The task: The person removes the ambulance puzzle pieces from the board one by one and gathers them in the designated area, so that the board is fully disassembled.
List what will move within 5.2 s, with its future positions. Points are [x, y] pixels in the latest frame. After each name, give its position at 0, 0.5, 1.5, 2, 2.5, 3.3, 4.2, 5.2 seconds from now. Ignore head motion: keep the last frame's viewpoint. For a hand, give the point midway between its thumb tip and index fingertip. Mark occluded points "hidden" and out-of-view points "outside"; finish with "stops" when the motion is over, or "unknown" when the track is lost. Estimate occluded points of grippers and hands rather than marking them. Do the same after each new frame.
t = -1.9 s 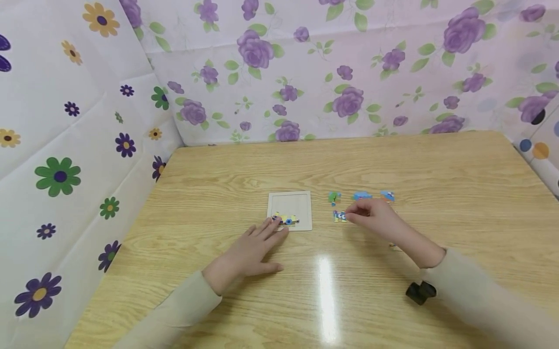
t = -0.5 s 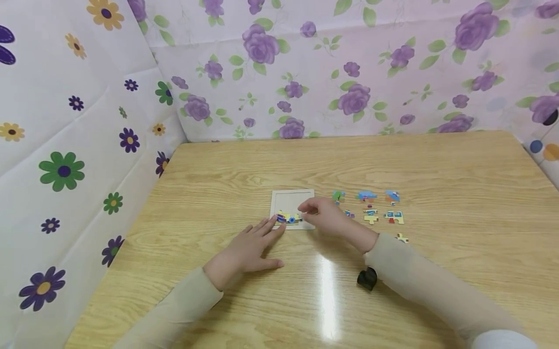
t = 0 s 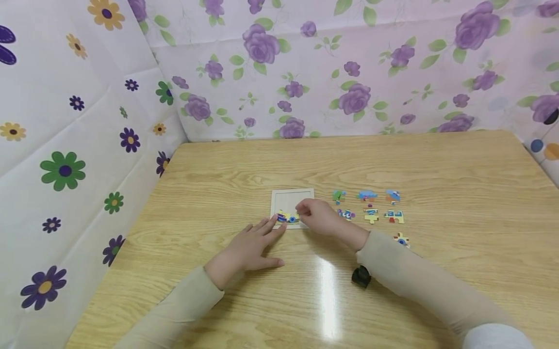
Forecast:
yellow puzzle piece with blue wheel: [293, 219] [292, 219] [295, 217] [311, 215] [331, 219] [363, 230] [375, 239] [376, 241]
right hand: [295, 212] [294, 212] [295, 212] [311, 210] [332, 213] [362, 224] [372, 233] [363, 223]

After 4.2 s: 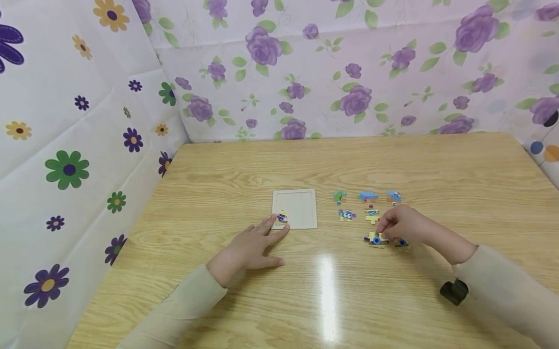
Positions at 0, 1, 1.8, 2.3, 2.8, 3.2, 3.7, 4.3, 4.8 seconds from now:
right hand: [373, 233] [364, 224] [329, 215] [303, 210] [287, 211] [281, 211] [278, 208] stops

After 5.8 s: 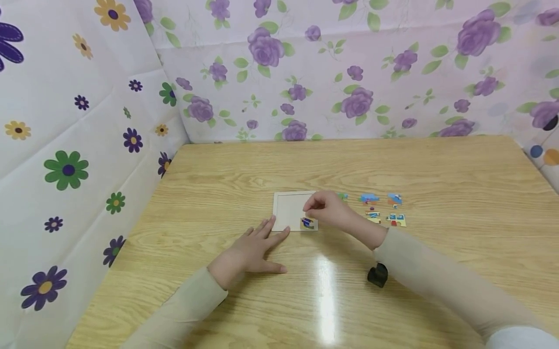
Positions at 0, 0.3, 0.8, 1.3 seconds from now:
yellow corner puzzle piece with dark blue stripe: [307, 223] [322, 228] [343, 238] hidden
right hand: [302, 211] [316, 216] [336, 224] unknown

